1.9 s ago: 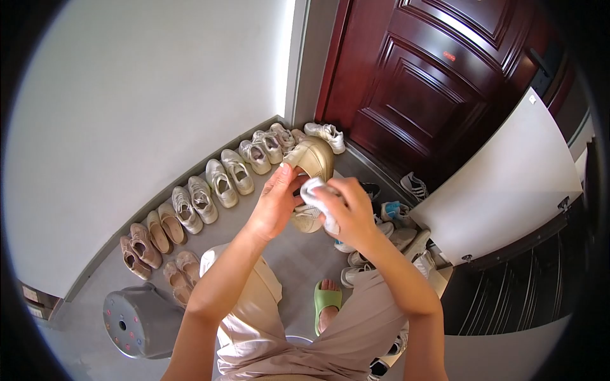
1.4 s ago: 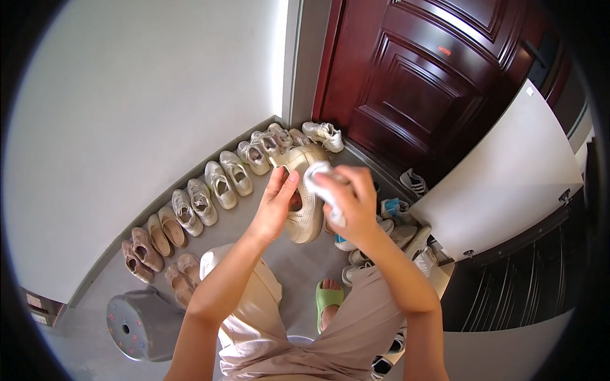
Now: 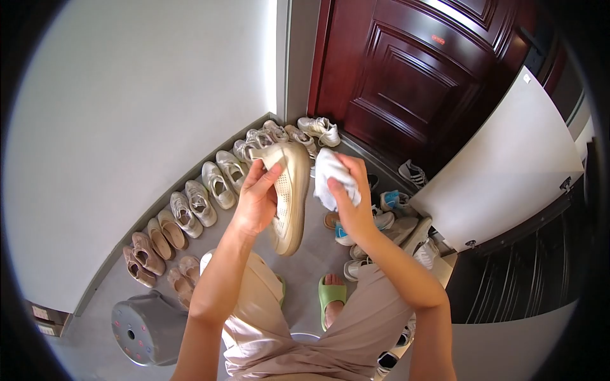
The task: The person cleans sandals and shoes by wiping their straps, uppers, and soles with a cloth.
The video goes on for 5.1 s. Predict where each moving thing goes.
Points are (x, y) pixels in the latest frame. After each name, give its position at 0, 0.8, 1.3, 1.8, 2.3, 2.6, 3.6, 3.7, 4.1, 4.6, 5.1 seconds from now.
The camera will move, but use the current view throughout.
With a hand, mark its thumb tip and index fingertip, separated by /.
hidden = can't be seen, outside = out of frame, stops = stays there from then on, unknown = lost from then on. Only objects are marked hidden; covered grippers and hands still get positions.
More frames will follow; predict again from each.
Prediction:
cream perforated lace-up sneaker: (289, 195) (316, 202) (307, 186) (281, 160) (287, 170) (278, 180) (276, 181) (274, 178) (273, 175) (285, 158) (275, 164)
white cloth: (333, 178) (350, 156) (322, 177) (335, 193) (342, 180) (328, 161) (299, 166) (327, 144) (316, 145) (318, 141) (336, 133)
left hand: (276, 164)/(277, 152) (315, 192)/(319, 168) (297, 187)/(301, 163) (254, 153)/(238, 133) (277, 163)/(286, 151) (300, 186)/(302, 166) (292, 199)/(298, 174) (289, 195)/(295, 172) (287, 189)/(299, 160) (263, 163)/(285, 142) (274, 164)/(283, 146)
right hand: (327, 181)/(334, 155) (352, 151)/(359, 130) (324, 190)/(313, 169) (341, 193)/(330, 186) (346, 177)/(341, 167) (329, 173)/(327, 152) (311, 179)/(297, 160) (337, 157)/(325, 134) (329, 157)/(316, 138) (322, 157)/(313, 138) (339, 146)/(332, 123)

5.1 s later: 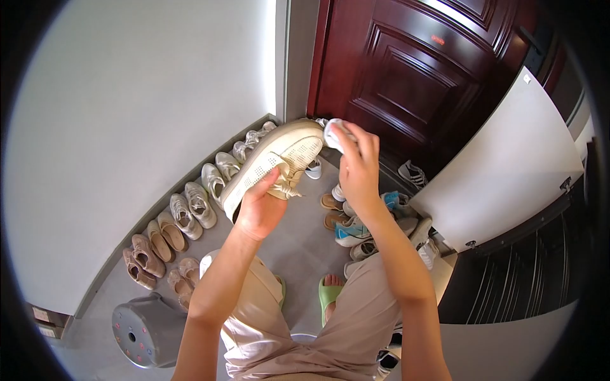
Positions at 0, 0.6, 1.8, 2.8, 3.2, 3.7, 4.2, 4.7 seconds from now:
cream perforated lace-up sneaker: (274, 167) (279, 184) (289, 165) (210, 176) (205, 253) (207, 258) (183, 285) (180, 282)
white cloth: (335, 135) (301, 158) (308, 150) (281, 189) (286, 188) (279, 196) (275, 199) (327, 156)
pink strappy sandal: (180, 290) (180, 290) (180, 290) (180, 290) (180, 290) (180, 290) (162, 313) (166, 317)
pink strappy sandal: (191, 272) (191, 272) (191, 272) (191, 272) (191, 272) (191, 272) (171, 302) (176, 305)
left hand: (274, 167)/(282, 149) (305, 185)/(300, 170) (281, 173)/(294, 154) (221, 182)/(226, 161) (210, 251)/(210, 246) (210, 263)/(209, 259) (182, 289)/(183, 285) (187, 277)/(188, 276)
right hand: (338, 149)/(331, 126) (309, 174)/(297, 156) (315, 164)/(304, 142) (292, 192)/(270, 177) (291, 186)/(277, 173) (286, 196)/(271, 186) (282, 200)/(267, 190) (329, 157)/(323, 138)

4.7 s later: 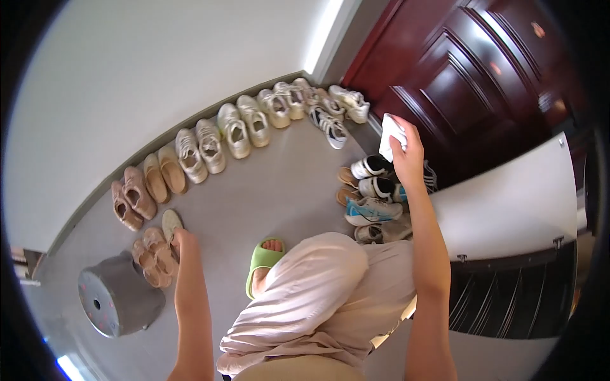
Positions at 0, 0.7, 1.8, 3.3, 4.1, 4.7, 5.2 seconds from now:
cream perforated lace-up sneaker: (443, 234) (443, 234) (386, 139) (411, 104) (397, 127) (392, 123) (389, 121)
white cloth: (392, 136) (449, 201) (371, 208) (409, 159) (445, 138) (395, 149) (415, 138)
left hand: (178, 223)/(179, 222) (336, 192)/(337, 188) (380, 162)/(359, 137) (366, 97)/(399, 92) (356, 100)/(394, 102) (347, 96)/(388, 97) (349, 98)/(386, 99)
right hand: (393, 137)/(394, 117) (450, 204)/(454, 197) (377, 217)/(381, 206) (395, 154)/(416, 138) (432, 145)/(456, 126) (397, 158)/(399, 142) (411, 157)/(423, 131)

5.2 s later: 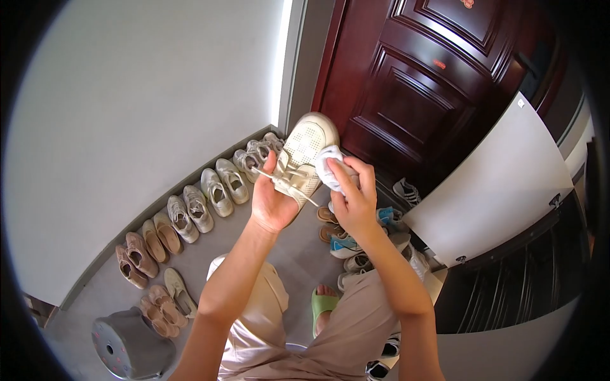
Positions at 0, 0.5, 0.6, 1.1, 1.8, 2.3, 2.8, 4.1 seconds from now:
cream perforated lace-up sneaker: (304, 160) (303, 163) (303, 160) (306, 164) (304, 164) (311, 170) (317, 175) (307, 178)
white cloth: (331, 167) (299, 198) (299, 195) (324, 177) (318, 183) (349, 161) (362, 157) (335, 168)
left hand: (271, 151)/(303, 141) (268, 153)/(300, 145) (270, 151)/(304, 145) (271, 152)/(305, 144) (270, 151)/(306, 141) (280, 155)/(312, 146) (291, 160)/(317, 156) (311, 172)/(327, 165)
right hand: (337, 184)/(331, 159) (305, 209)/(293, 196) (310, 206)/(295, 195) (328, 188)/(320, 174) (328, 191)/(320, 173) (352, 173)/(346, 155) (362, 173)/(361, 150) (343, 183)/(335, 164)

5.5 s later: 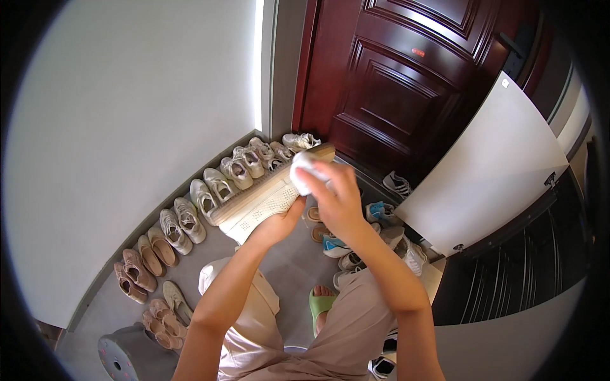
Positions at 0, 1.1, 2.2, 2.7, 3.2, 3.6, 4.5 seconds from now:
cream perforated lace-up sneaker: (269, 195) (274, 183) (262, 194) (261, 195) (270, 186) (279, 183) (283, 167)
white cloth: (305, 172) (317, 155) (279, 194) (294, 180) (280, 188) (286, 184) (285, 182)
left hand: (303, 197)/(304, 183) (294, 188)/(297, 171) (298, 202)/(299, 183) (294, 197)/(297, 179) (299, 204)/(301, 190) (302, 204)/(304, 188) (253, 163)/(289, 159)
right hand: (313, 186)/(299, 170) (327, 170)/(317, 145) (292, 204)/(275, 190) (301, 190)/(287, 175) (291, 200)/(272, 187) (299, 195)/(281, 181) (298, 194)/(277, 180)

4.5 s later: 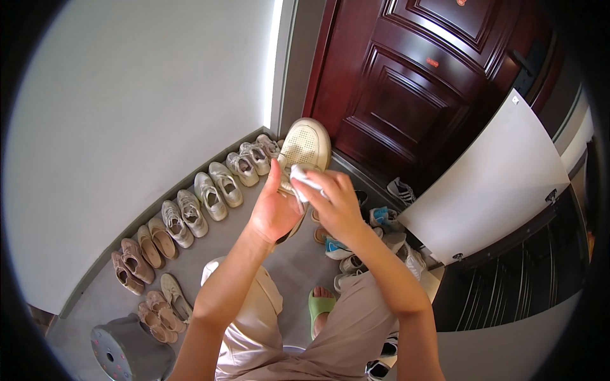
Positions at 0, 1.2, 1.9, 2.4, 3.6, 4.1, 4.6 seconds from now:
cream perforated lace-up sneaker: (301, 167) (306, 172) (315, 188) (317, 193) (321, 187) (317, 196) (309, 179)
white cloth: (303, 182) (296, 204) (351, 163) (341, 173) (368, 157) (326, 179) (298, 203)
left hand: (271, 161)/(308, 159) (281, 166)/(308, 167) (294, 168)/(314, 170) (306, 178)/(315, 175) (322, 197)/(328, 192) (301, 174)/(314, 174) (281, 166)/(311, 169)
right hand: (314, 195)/(296, 180) (305, 214)/(289, 207) (349, 176)/(345, 158) (344, 184)/(335, 167) (369, 172)/(361, 149) (332, 193)/(319, 176) (306, 216)/(289, 206)

